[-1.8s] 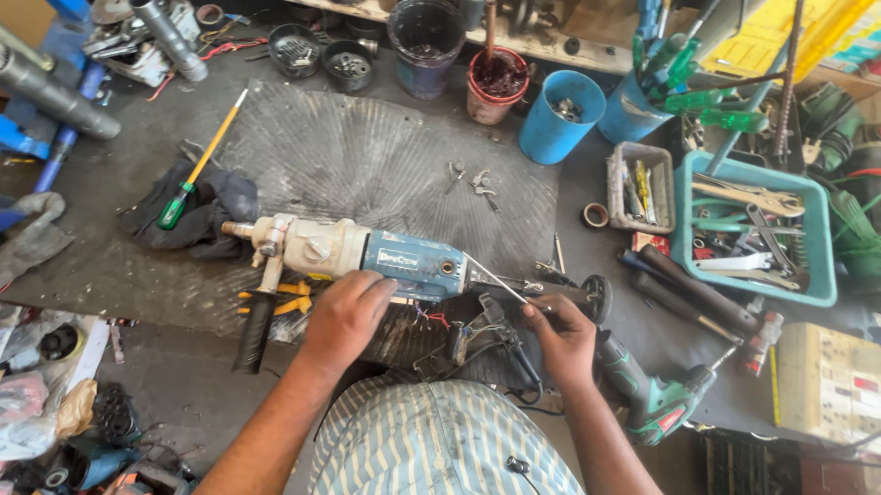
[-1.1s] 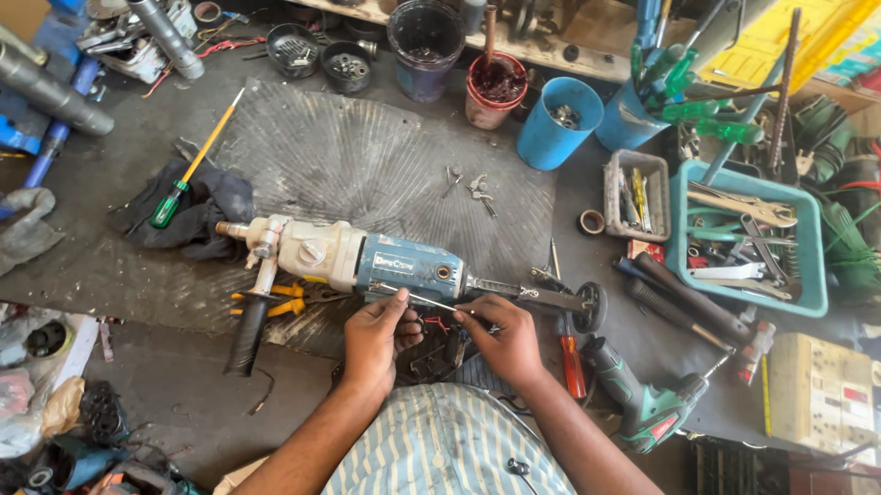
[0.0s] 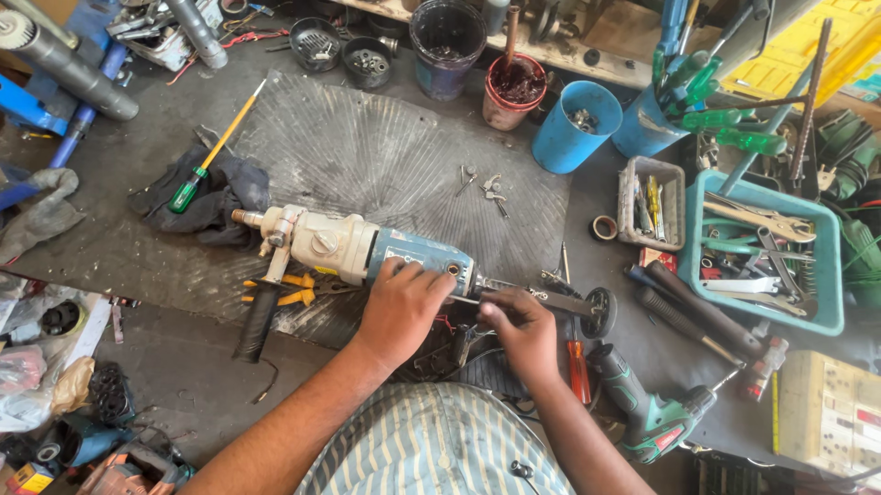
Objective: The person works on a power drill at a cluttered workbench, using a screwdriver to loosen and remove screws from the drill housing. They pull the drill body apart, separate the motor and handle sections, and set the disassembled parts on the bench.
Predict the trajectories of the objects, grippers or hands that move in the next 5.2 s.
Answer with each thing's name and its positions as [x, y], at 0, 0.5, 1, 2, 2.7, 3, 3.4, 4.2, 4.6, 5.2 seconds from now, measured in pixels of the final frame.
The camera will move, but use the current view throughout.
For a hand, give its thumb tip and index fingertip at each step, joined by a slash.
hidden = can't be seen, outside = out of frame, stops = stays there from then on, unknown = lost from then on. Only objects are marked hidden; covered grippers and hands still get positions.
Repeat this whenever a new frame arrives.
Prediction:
blue and white power drill: [369, 253] [371, 253] [371, 251] [368, 249] [373, 250] [364, 249] [364, 249] [333, 220] [343, 241] [352, 243]
silver hex key: [465, 300] [467, 309] [460, 304] [506, 310] [482, 348] [470, 368] [458, 388] [399, 373] [396, 395] [399, 323]
left hand: [443, 294]/[448, 283] [449, 308]/[452, 302] [443, 307]/[451, 283] [392, 288]/[377, 283] [422, 303]/[423, 284] [457, 235]/[453, 228] [359, 204]/[376, 190] [257, 251]/[242, 238] [300, 158]/[283, 173] [341, 140]/[321, 156]
right hand: [481, 310]/[488, 292] [477, 325]/[493, 295] [473, 315]/[476, 304] [519, 329]/[523, 320] unknown

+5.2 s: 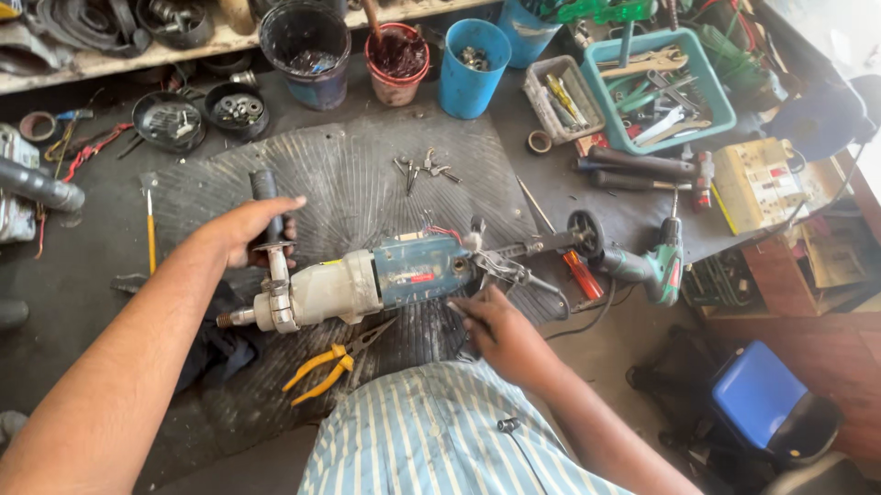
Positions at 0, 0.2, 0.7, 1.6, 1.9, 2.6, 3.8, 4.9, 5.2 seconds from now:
blue and white power drill: [372, 279] [374, 289] [374, 300] [391, 297] [387, 295] [382, 302] [367, 300] [378, 276] [377, 274]
silver hex key: [475, 319] [448, 324] [446, 370] [418, 250] [416, 254] [412, 263] [419, 303] [422, 279] [420, 270]
left hand: [305, 197]/[293, 222] [287, 225]/[246, 211] [397, 355]/[413, 328] [410, 307]/[406, 287] [414, 311]/[407, 289] [415, 336]/[394, 248] [399, 292]/[396, 271] [399, 261]/[395, 250] [399, 261]/[394, 248]
right hand: [467, 326]/[458, 305] [458, 334]/[457, 322] [448, 360]/[434, 351] [414, 233]/[408, 214] [412, 242]/[405, 223] [418, 255]/[417, 242] [439, 377]/[428, 368] [435, 346]/[433, 342] [442, 313]/[430, 320]

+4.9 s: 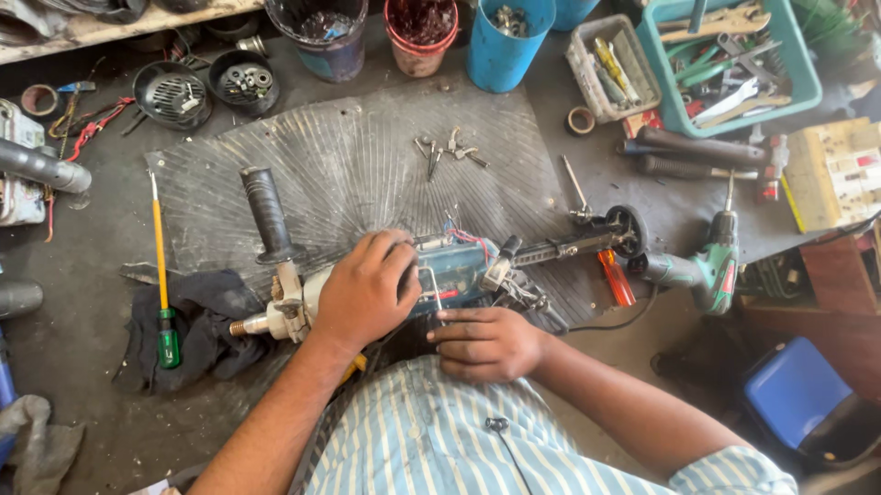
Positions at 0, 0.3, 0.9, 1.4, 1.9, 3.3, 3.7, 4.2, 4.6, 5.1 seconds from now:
silver hex key: [436, 293] [435, 284] [436, 298] [434, 291] [436, 291] [417, 223] [415, 226] [418, 222] [424, 233] [434, 293]
left hand: [412, 271]/[408, 259] [412, 271]/[406, 256] [416, 281]/[412, 264] [418, 286]/[413, 270] [417, 286]/[409, 276] [395, 288]/[409, 266] [396, 291]/[402, 261] [407, 330]/[399, 266] [405, 331]/[401, 259] [409, 333]/[401, 233]
right hand: [448, 368]/[446, 364] [458, 333]/[444, 344] [456, 374]/[435, 367] [465, 373]/[451, 365] [469, 369]/[456, 365] [410, 169]/[394, 166] [411, 180]/[396, 173] [410, 176]/[398, 165] [426, 204]/[414, 189] [456, 370]/[430, 363]

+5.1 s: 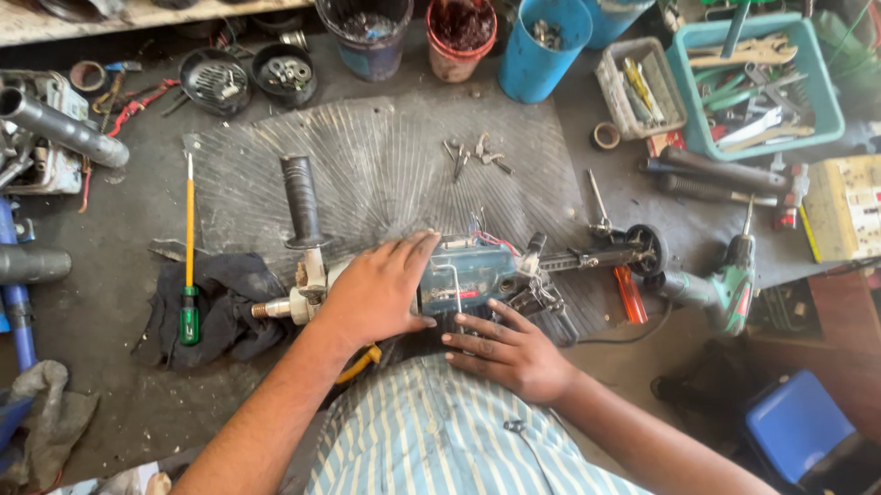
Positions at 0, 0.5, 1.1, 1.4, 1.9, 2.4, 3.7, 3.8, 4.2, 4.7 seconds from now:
blue and white power drill: [406, 282] [411, 289] [410, 292] [424, 284] [444, 276] [434, 265] [427, 270] [426, 272] [419, 271] [415, 278]
silver hex key: [457, 292] [458, 290] [462, 288] [476, 293] [476, 245] [498, 249] [486, 245] [485, 249] [482, 254] [479, 260]
left hand: [428, 329]/[429, 231] [432, 333]/[442, 241] [444, 307]/[441, 267] [462, 296]/[453, 259] [497, 247]/[491, 240] [496, 238]/[504, 248] [489, 239]/[504, 248] [490, 240]/[506, 251] [489, 248]/[506, 260] [489, 255]/[502, 272]
right hand: [473, 369]/[448, 360] [479, 371]/[457, 371] [494, 364]/[464, 368] [499, 341]/[468, 361] [507, 239]/[484, 222] [551, 266]/[537, 239] [538, 240]/[543, 239] [536, 244]/[544, 240] [538, 254]/[549, 248] [533, 261]/[549, 263]

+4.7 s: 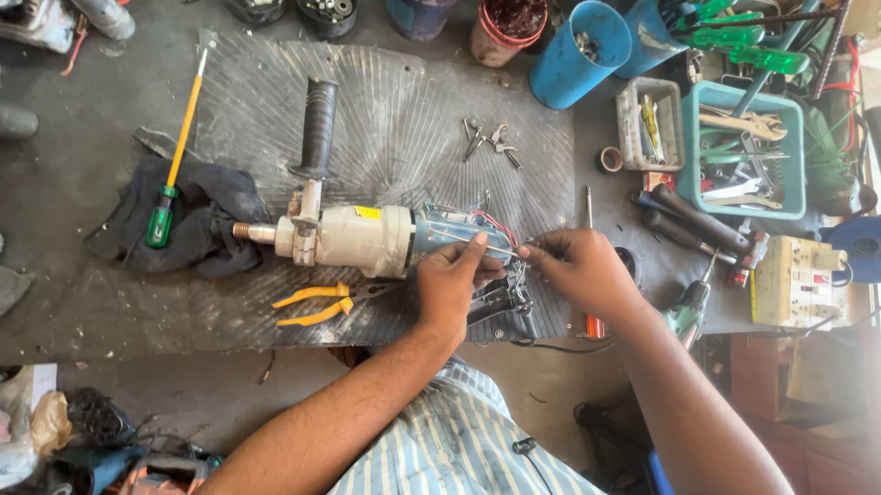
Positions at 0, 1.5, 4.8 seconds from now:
blue and white power drill: [409, 239] [435, 249] hidden
silver hex key: [471, 241] [503, 235] hidden
black drill rear handle with wired switch: [502, 302] [502, 302] [558, 243]
left hand: [481, 238]/[488, 258] [497, 245]/[491, 239] unknown
right hand: [522, 253]/[535, 260] [518, 236]/[529, 233] [554, 257]/[554, 228]

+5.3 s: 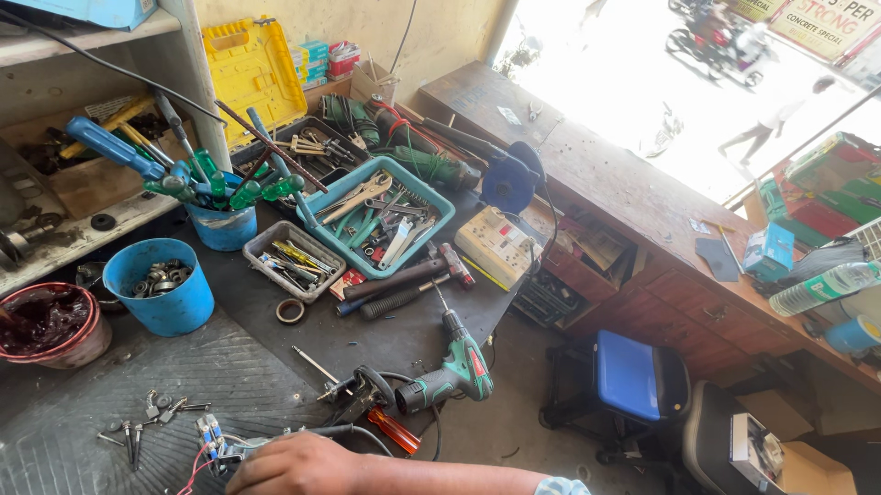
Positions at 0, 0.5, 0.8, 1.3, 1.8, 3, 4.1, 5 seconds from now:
black drill rear handle with wired switch: [248, 454] [249, 454] [247, 481] outside stops
right hand: outside outside outside/[214, 459] outside outside outside outside outside

